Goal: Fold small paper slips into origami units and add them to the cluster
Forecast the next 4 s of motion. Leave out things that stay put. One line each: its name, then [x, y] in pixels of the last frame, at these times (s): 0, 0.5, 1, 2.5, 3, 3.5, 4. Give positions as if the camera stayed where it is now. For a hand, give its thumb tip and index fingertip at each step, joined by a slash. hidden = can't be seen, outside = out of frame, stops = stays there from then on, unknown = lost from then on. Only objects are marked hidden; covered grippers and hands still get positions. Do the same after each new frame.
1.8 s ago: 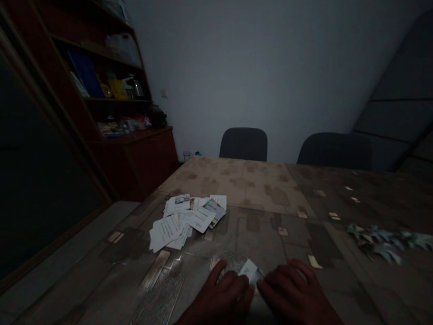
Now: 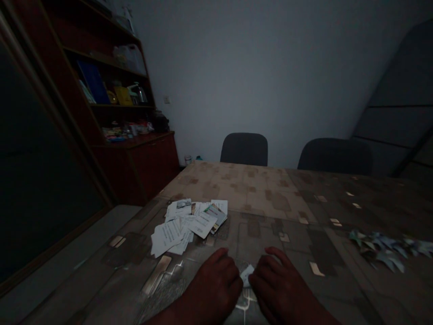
folded printed paper slip: [246, 276] [249, 298] [252, 287] [255, 274] [260, 276] [256, 269] [254, 270]
left hand: [240, 279]/[236, 291] [236, 289]/[242, 294] [231, 280]/[238, 287] [250, 276]/[255, 279] [248, 273]/[254, 285] [244, 266]/[251, 278] [245, 273]/[239, 270]
right hand: [255, 282]/[254, 288] [263, 290]/[258, 299] [270, 269]/[266, 277] [276, 296]/[264, 294] [275, 268]/[271, 259] [272, 263]/[266, 265] [267, 275]/[271, 289]

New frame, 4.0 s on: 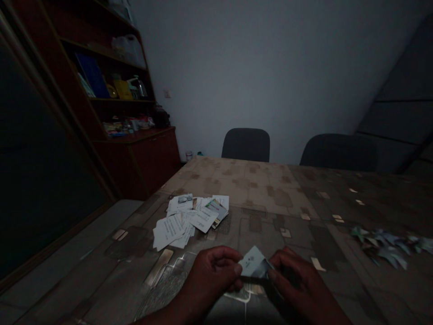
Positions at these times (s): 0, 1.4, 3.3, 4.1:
folded printed paper slip: [255, 265] [248, 293] [252, 297] [252, 296]
left hand: [246, 267]/[240, 264] [228, 300]/[237, 297] outside/[243, 309] outside/[237, 310]
right hand: [269, 270]/[272, 283] [260, 287]/[263, 292] [252, 295]/[255, 297] [253, 295]/[255, 294]

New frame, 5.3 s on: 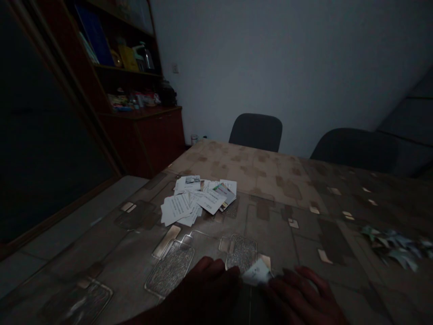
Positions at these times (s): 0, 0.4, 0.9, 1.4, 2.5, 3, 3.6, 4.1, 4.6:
folded printed paper slip: [258, 274] [254, 273] [260, 277] [263, 276] [259, 273] [257, 272] [256, 271] [255, 268] [250, 266]
left hand: [233, 297]/[234, 292] [232, 292]/[235, 289] [231, 282]/[232, 286] [247, 297]/[248, 297] [251, 291]/[246, 276] [250, 289]/[245, 275] [245, 270]/[243, 272] [244, 281]/[247, 271] [250, 274]/[256, 265]
right hand: [281, 295]/[263, 290] [273, 298]/[257, 293] [299, 316]/[286, 301] [304, 315]/[292, 305] [268, 278]/[266, 279] [263, 281]/[267, 279] [265, 282]/[265, 277] [268, 280]/[263, 277] [272, 267]/[266, 274]

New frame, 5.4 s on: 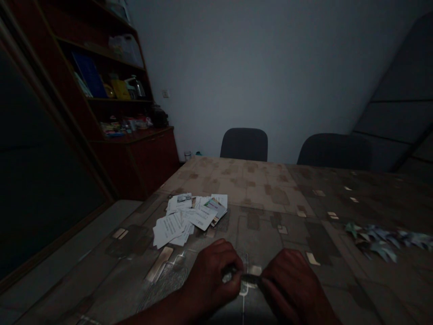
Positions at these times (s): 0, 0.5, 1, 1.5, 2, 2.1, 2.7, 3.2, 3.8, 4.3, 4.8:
folded printed paper slip: [250, 278] [261, 272] [257, 279] [255, 279] [255, 275] [256, 277] [258, 279] [258, 281] [255, 285] [258, 289] [258, 290]
left hand: [233, 271]/[241, 278] [224, 255]/[229, 261] [237, 265]/[243, 274] [238, 273]/[245, 280] [243, 277]/[248, 258] [243, 278]/[247, 261] [245, 274]/[244, 258] [244, 276]/[245, 259] [252, 286]/[258, 272] [241, 279]/[243, 293] [241, 297]/[240, 301]
right hand: [266, 276]/[265, 286] [273, 267]/[274, 279] [275, 264]/[268, 276] [265, 279]/[258, 280] [265, 283]/[257, 266] [266, 277]/[258, 270] [269, 268]/[258, 272] [268, 271]/[258, 274] [268, 286]/[262, 290] [272, 283]/[259, 283] [269, 296]/[267, 302]

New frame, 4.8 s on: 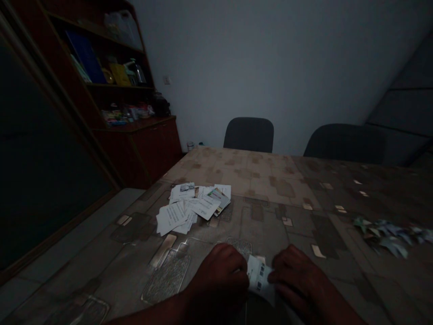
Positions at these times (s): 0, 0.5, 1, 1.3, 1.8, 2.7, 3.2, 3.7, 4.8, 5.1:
folded printed paper slip: [260, 278] [256, 270] [256, 270] [255, 272] [256, 269] [262, 270] [260, 269] [255, 272] stops
left hand: [243, 284]/[242, 287] [239, 281]/[242, 283] [240, 280]/[241, 284] [240, 283]/[241, 280] [250, 278]/[252, 279] [253, 280]/[253, 283] [252, 282]/[253, 282] [234, 293]/[234, 301] [247, 294]/[241, 301] [237, 290]/[234, 302]
right hand: [272, 285]/[269, 290] [268, 270]/[273, 281] [263, 269]/[270, 276] [263, 270]/[271, 276] [262, 269]/[270, 271] [280, 267]/[274, 258] [270, 280]/[268, 285] [275, 278]/[271, 288] [271, 283]/[269, 291] unknown

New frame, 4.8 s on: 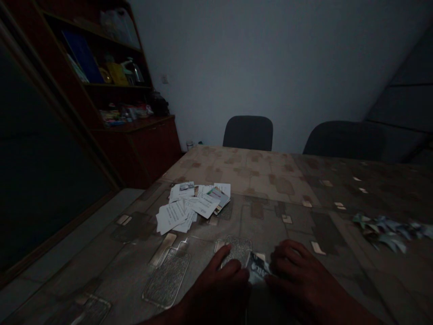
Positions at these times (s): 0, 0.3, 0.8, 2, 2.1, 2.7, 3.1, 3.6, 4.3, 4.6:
left hand: [247, 291]/[241, 298] [238, 287]/[235, 300] [250, 271]/[248, 275] [252, 290]/[254, 271] [251, 290]/[253, 271] [247, 271]/[247, 276] [246, 280]/[251, 272] [243, 275]/[249, 273] [238, 267]/[250, 265] [248, 275]/[256, 271]

